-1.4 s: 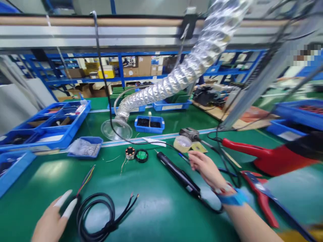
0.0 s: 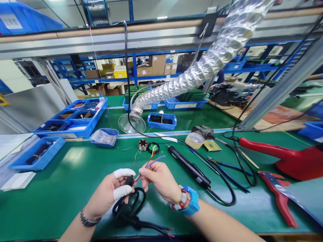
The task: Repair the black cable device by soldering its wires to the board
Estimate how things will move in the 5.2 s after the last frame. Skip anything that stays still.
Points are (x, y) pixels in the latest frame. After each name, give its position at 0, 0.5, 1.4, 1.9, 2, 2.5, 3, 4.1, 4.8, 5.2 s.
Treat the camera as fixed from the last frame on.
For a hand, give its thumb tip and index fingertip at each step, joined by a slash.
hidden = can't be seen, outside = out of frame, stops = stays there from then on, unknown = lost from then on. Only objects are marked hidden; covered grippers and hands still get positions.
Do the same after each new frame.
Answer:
coiled black cable with colored wires: (129, 204) (127, 188) (150, 183) (136, 184) (126, 183) (85, 178) (88, 177) (86, 166) (86, 166) (79, 163)
round green circuit board: (153, 147) (153, 147) (153, 147) (153, 147) (153, 147) (153, 147) (156, 155) (164, 173) (153, 178) (164, 168)
round black cap: (153, 149) (153, 149) (153, 149) (153, 149) (153, 149) (153, 149) (156, 156) (150, 186) stops
left hand: (133, 189)/(134, 176) (135, 193)/(145, 188) unknown
right hand: (139, 170)/(140, 177) (144, 172)/(148, 182) (158, 161)/(160, 168) (168, 160)/(168, 167) (171, 159)/(170, 165) (157, 157)/(157, 150) (156, 163)/(158, 155) (167, 170)/(168, 175) (157, 175)/(155, 178) (169, 171)/(164, 167)

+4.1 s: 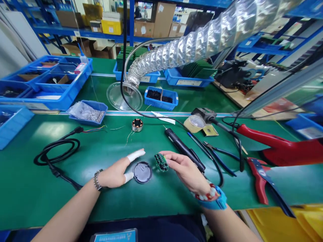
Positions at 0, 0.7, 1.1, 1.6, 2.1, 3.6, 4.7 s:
coiled black cable with colored wires: (59, 152) (59, 152) (45, 147) (57, 146) stops
round green circuit board: (161, 162) (148, 169) (159, 153) (158, 151) (158, 150) (160, 147) (160, 147)
small clear bag of screws: (82, 111) (82, 111) (82, 111) (82, 111) (81, 111) (117, 161) (127, 152)
left hand: (135, 171)/(143, 152) (133, 173)/(134, 156) (60, 164)/(63, 158) (93, 126)/(92, 125) (77, 108)/(74, 107) (125, 151)/(123, 150) (126, 144)/(125, 149)
right hand: (166, 159)/(165, 164) (154, 165)/(150, 167) (164, 156)/(159, 152) (163, 159)/(156, 150) (161, 156)/(156, 149) (127, 151)/(121, 151) (127, 148)/(132, 153)

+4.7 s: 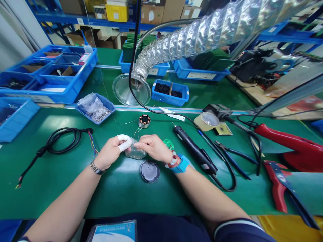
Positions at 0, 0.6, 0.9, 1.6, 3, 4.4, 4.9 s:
small clear bag of screws: (135, 151) (133, 153) (132, 149) (134, 151) (136, 139) stops
left hand: (133, 141)/(132, 146) (134, 143)/(134, 145) (129, 137)/(129, 140) (133, 147)/(130, 155) (129, 141)/(134, 132) stops
right hand: (135, 145)/(140, 151) (133, 147)/(137, 153) (133, 149)/(139, 151) (143, 144)/(137, 147) (141, 140)/(137, 138) (141, 139)/(137, 141) (141, 136)/(138, 140)

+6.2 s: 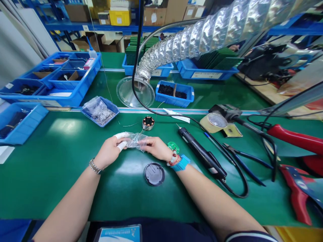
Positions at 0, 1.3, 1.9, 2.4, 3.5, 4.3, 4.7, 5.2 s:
round green circuit board: (173, 148) (173, 148) (173, 148) (173, 148) (173, 148) (161, 158) (154, 154) (153, 153)
small clear bag of screws: (134, 141) (128, 145) (128, 144) (128, 142) (122, 138) stops
round motor stator with copper coils: (148, 123) (149, 118) stops
left hand: (129, 143)/(131, 135) (121, 143)/(125, 134) (127, 145)/(126, 133) (121, 140)/(125, 133) (159, 193)/(160, 161) (159, 163)/(167, 158) (156, 161)/(160, 155) (155, 161)/(160, 155)
right hand: (141, 148)/(136, 145) (148, 133)/(146, 133) (132, 153)/(130, 147) (138, 149)/(135, 149) (183, 161)/(181, 149) (163, 167)/(160, 146) (159, 162)/(155, 148) (156, 162)/(151, 148)

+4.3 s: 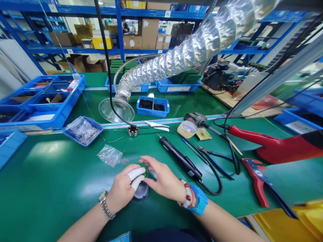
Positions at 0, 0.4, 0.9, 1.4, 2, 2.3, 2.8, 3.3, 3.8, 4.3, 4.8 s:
round green circuit board: (144, 171) (138, 168) (136, 166) (121, 156) (123, 160) (132, 168) (131, 164) (127, 160) (132, 166) (134, 169) (134, 171)
white glue tube: (158, 126) (158, 126) (158, 126) (155, 126) (160, 139) (147, 172) (151, 166) (170, 162) (166, 171) (169, 176) (174, 174)
left hand: (141, 176)/(147, 171) (138, 175)/(141, 169) (137, 175)/(141, 168) (113, 154)/(115, 146) (115, 158)/(118, 149) (125, 171)/(127, 160) (122, 167)/(122, 158) (119, 161)/(119, 153) (126, 164)/(127, 156) (127, 166)/(129, 158) (127, 167)/(130, 158)
right hand: (145, 179)/(140, 159) (141, 175)/(137, 162) (138, 176)/(133, 162) (157, 120)/(157, 120) (157, 138)/(155, 134) (142, 174)/(137, 162) (139, 164)/(133, 164) (150, 153)/(149, 153) (143, 166)/(148, 174) (144, 172)/(142, 170) (146, 175)/(145, 169)

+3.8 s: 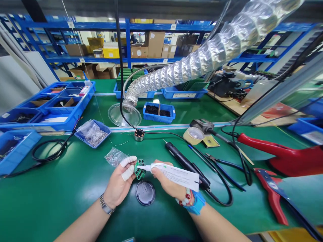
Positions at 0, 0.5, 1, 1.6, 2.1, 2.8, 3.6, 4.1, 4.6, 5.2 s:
round green circuit board: (140, 169) (142, 172) (142, 174) (145, 179) (146, 180) (142, 174) (146, 179) stops
white glue tube: (174, 175) (178, 180) (183, 179) (184, 183) (185, 187) (182, 175) (178, 190) (177, 187) (177, 186) (182, 184)
left hand: (134, 166)/(135, 159) (135, 168)/(137, 160) (136, 169)/(138, 161) (139, 173)/(141, 165) (141, 174)/(143, 166) (137, 169)/(139, 162) (141, 174)/(142, 167) (141, 176)/(142, 167) stops
right hand: (151, 168)/(156, 178) (152, 174)/(150, 172) (154, 178)/(153, 172) (153, 181)/(152, 180) (154, 180)/(151, 180) (160, 173)/(155, 167) (157, 190)/(157, 184) (158, 190)/(159, 185) (160, 189)/(160, 184) (162, 185)/(162, 182)

